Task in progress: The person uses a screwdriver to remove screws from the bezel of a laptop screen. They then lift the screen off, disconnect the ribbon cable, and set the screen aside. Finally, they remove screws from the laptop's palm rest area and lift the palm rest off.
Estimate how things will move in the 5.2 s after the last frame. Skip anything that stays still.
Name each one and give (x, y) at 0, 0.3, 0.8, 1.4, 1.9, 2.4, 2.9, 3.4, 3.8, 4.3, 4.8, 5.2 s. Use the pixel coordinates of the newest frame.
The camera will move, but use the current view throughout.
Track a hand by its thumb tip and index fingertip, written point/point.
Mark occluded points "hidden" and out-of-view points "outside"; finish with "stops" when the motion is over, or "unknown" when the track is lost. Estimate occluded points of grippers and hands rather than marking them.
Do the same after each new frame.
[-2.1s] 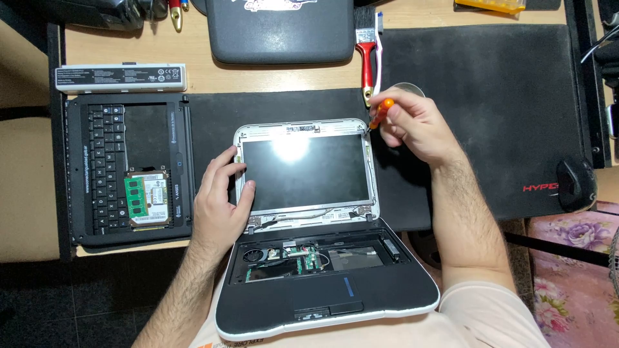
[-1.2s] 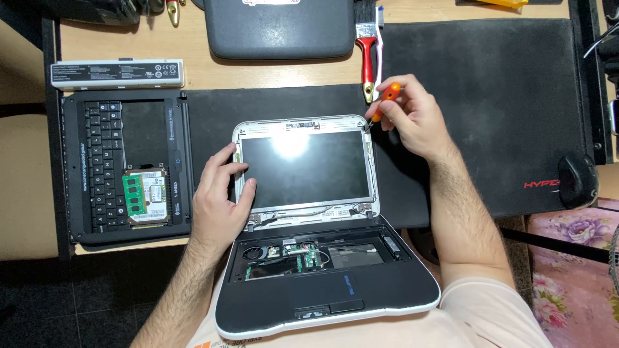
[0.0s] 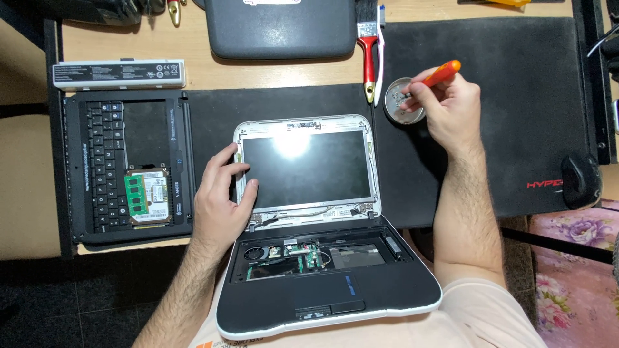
orange-red screwdriver: (431, 80) (434, 78) (308, 115) (236, 115) (230, 130) (226, 127) (229, 126) (226, 127) (228, 126) (229, 126) (223, 128) (224, 127)
right hand: (413, 82)/(412, 85) (420, 76)/(423, 80) (299, 126)/(289, 133) (231, 130)/(228, 103) (234, 140)/(218, 115) (217, 131)/(205, 115) (223, 125)/(218, 118) (229, 113)/(214, 119) (230, 105)/(207, 108) (223, 120)/(217, 110) (215, 121)/(206, 120) (223, 114)/(210, 117)

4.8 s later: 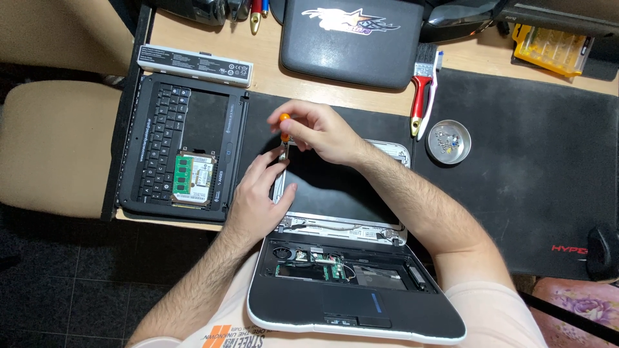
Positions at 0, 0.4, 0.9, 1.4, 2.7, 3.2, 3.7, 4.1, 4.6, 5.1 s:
orange-red screwdriver: (284, 130) (284, 130) (288, 125) (296, 116) (482, 144) (447, 203) (436, 218) (424, 223) (432, 219) (434, 219)
right hand: (280, 123)/(270, 121) (287, 119)/(273, 119) (278, 137)/(270, 99) (292, 114)/(281, 104) (454, 136)/(454, 136) (427, 207)/(476, 182) (417, 225)/(457, 208) (443, 233)/(435, 229) (458, 213)/(440, 211) (458, 213)/(436, 207)

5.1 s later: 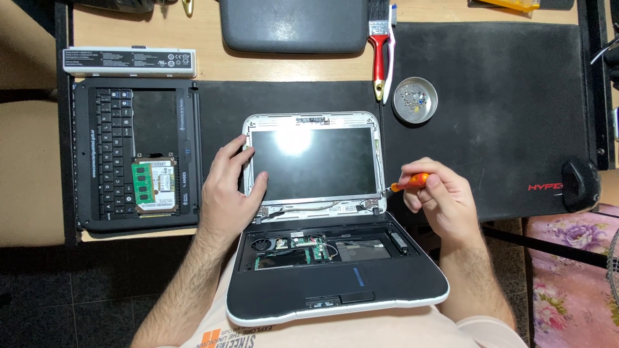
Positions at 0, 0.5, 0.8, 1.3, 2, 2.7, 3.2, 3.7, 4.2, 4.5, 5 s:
orange-red screwdriver: (408, 184) (410, 188) (409, 186) (409, 184) (425, 168) (462, 104) (443, 107) (250, 178) stops
left hand: (263, 173)/(253, 151) (263, 173)/(253, 151) (263, 173)/(253, 151) (264, 173)/(255, 152) (264, 173)/(255, 151) (262, 173)/(252, 149) (248, 182)/(251, 149) (250, 214)/(252, 151) (249, 210)/(247, 148) stops
right hand: (430, 174)/(409, 171) (419, 194)/(416, 175) (427, 187)/(414, 170) (415, 184)/(408, 174) (419, 163)/(426, 154) (452, 94)/(455, 96) (421, 104)/(427, 108) (246, 189)/(235, 166) stops

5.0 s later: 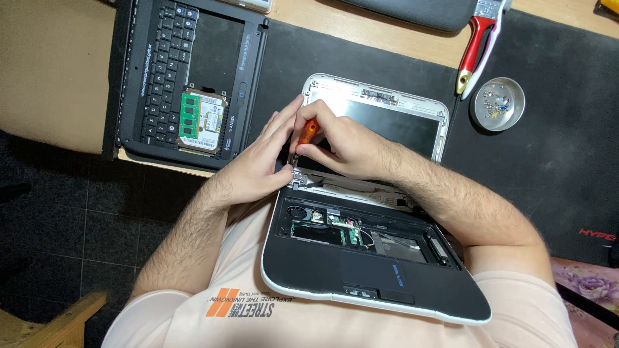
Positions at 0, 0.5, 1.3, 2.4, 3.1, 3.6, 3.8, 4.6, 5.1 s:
orange-red screwdriver: (305, 137) (299, 144) (289, 156) (290, 160) (289, 154) (296, 152) (294, 136) (458, 104) (579, 110)
left hand: (288, 170)/(308, 108) (291, 174)/(309, 110) (291, 177)/(311, 121) (290, 177)/(310, 114) (288, 175)/(314, 121) (289, 173)/(308, 110) (290, 171)/(308, 117) (286, 162)/(309, 108) (293, 154)/(308, 103)
right hand: (296, 148)/(296, 126) (285, 160)/(270, 154) (284, 162)/(269, 142) (291, 161)/(270, 164) (292, 153)/(268, 158) (289, 167)/(273, 140) (297, 132)/(275, 123) (429, 115)/(437, 97) (564, 95)/(567, 100)

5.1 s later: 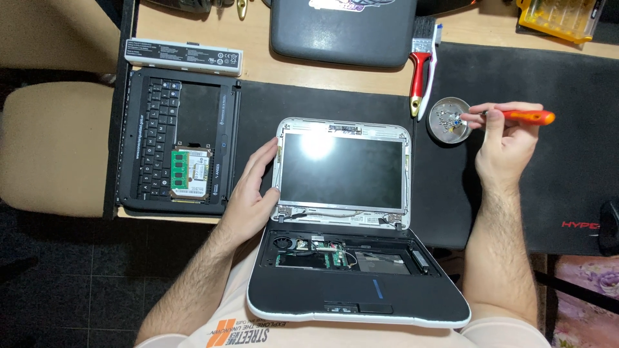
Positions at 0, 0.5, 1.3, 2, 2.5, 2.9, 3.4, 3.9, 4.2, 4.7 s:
orange-red screwdriver: (513, 116) (459, 160) (446, 141) (464, 170) (469, 150) (462, 157) (461, 156) (463, 154) (476, 186) (454, 200)
black and white laptop: (345, 229) (345, 228) (345, 228) (345, 221) (345, 195) stops
LCD screen panel: (341, 172) (342, 171) (343, 173) (344, 162) (350, 132) (351, 131) (348, 131) (349, 140) (350, 184) (339, 207)
left hand: (271, 190)/(278, 144) (278, 180)/(276, 137) (320, 150)/(302, 134) (301, 150)/(291, 123) (308, 122)/(292, 81) (325, 115)/(301, 81) (304, 93)/(285, 90) (277, 152)/(280, 143) (272, 172)/(282, 169) (264, 188)/(278, 188)
right hand: (497, 106)/(500, 109) (444, 156)/(424, 156) (427, 142)/(415, 160) (454, 166)/(431, 174) (461, 145)/(435, 150) (451, 151)/(427, 158) (414, 148)/(432, 165) (413, 157)/(440, 166) (411, 192)/(449, 195) (405, 210)/(432, 210)

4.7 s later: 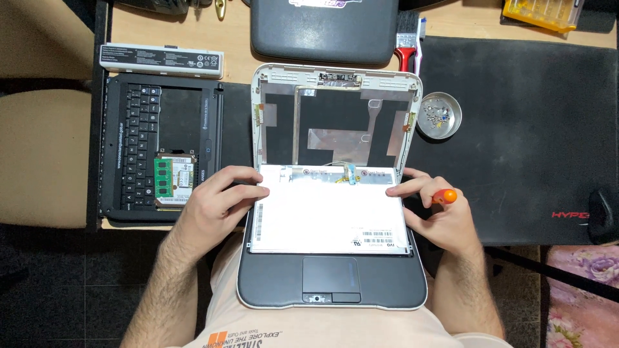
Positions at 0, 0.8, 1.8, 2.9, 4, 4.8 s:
orange-red screwdriver: (445, 197) (391, 158) (398, 177) (396, 161) (396, 162) (393, 168)
left hand: (252, 193)/(266, 193) (351, 183)/(348, 168) (349, 174)/(351, 171) (345, 167)/(345, 169) stops
right hand: (397, 209)/(423, 208) (371, 170)/(374, 153) (372, 186)/(384, 176) (374, 171)/(403, 141) (372, 169)/(405, 148) (371, 177)/(402, 156)

